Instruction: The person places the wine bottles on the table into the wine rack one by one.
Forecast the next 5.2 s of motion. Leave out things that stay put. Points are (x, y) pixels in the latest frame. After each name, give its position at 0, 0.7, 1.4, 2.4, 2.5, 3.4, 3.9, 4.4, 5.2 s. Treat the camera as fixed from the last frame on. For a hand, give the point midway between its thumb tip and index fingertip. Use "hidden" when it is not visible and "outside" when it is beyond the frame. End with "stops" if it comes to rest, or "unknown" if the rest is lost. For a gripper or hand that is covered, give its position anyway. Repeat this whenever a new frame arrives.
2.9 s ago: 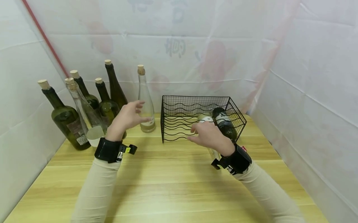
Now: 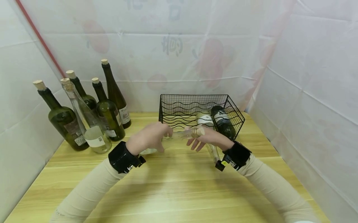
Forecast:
clear glass bottle with white label and cork: (163, 139) (170, 153) (169, 156) (176, 156) (178, 156) (198, 153) (202, 148) (197, 143) (193, 137)
left hand: (169, 147) (174, 157) (171, 159) (179, 164) (180, 165) (186, 162) (184, 165) stops
right hand: (188, 134) (188, 157) (190, 175) (200, 172) (202, 173) (223, 171) (223, 167) (213, 165) (201, 161)

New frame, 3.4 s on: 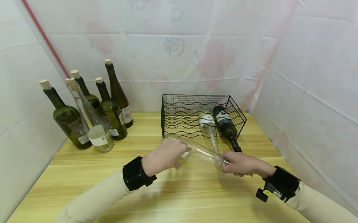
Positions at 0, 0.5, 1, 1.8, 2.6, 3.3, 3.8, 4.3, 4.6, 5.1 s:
clear glass bottle with white label and cork: (200, 152) (203, 147) (198, 142) (194, 136) (194, 134) (193, 134) stops
right hand: (225, 170) (224, 167) (214, 164) (203, 160) (201, 156) (199, 153) (198, 148) (195, 148) (194, 154) (190, 151)

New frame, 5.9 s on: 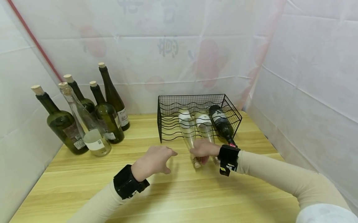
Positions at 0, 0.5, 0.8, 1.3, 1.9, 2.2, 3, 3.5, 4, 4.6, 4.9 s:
left hand: (175, 167) (173, 168) (173, 168) (174, 168) (173, 168) (173, 168) (152, 152) (115, 136) (72, 120) (92, 126) (94, 129)
right hand: (197, 153) (194, 155) (193, 154) (194, 153) (193, 154) (194, 154) (191, 145) (174, 157) (171, 162) stops

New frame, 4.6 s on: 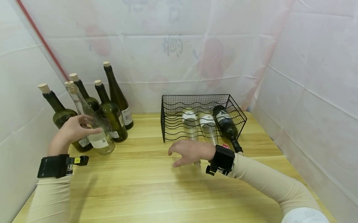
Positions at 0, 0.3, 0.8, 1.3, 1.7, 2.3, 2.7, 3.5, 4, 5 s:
clear glass bottle with white label and cork: (92, 123) (93, 124) (105, 127) (121, 130) (134, 140) (143, 152) (145, 154) (147, 156) (148, 156) (156, 156)
left hand: (96, 125) (98, 127) (112, 133) (126, 137) (137, 146) (144, 152) (146, 154) (148, 158) (148, 157) (158, 158)
right hand: (172, 163) (172, 163) (171, 160) (174, 156) (177, 152) (170, 154) (167, 165) (174, 172) (177, 172) (185, 169)

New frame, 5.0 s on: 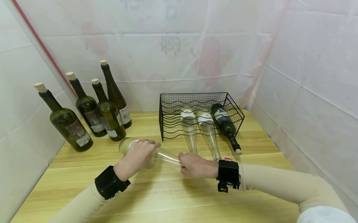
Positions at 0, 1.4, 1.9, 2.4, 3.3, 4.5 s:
clear glass bottle with white label and cork: (154, 154) (195, 147) (194, 144) (188, 142) (180, 135) (174, 132)
left hand: (156, 156) (162, 146) (165, 151) (174, 156) (170, 158) (168, 162)
right hand: (183, 167) (223, 167) (221, 164) (209, 164) (194, 157) (178, 148)

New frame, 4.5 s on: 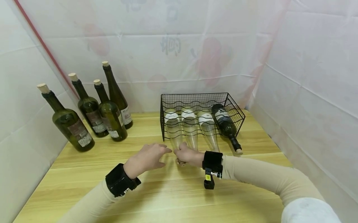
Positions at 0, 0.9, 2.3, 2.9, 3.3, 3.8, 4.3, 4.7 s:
left hand: (169, 161) (165, 165) (157, 155) (134, 122) (107, 108) (109, 118) (115, 121) (121, 125)
right hand: (180, 148) (171, 152) (177, 143) (170, 131) (169, 130) (169, 130) (167, 132) (168, 134)

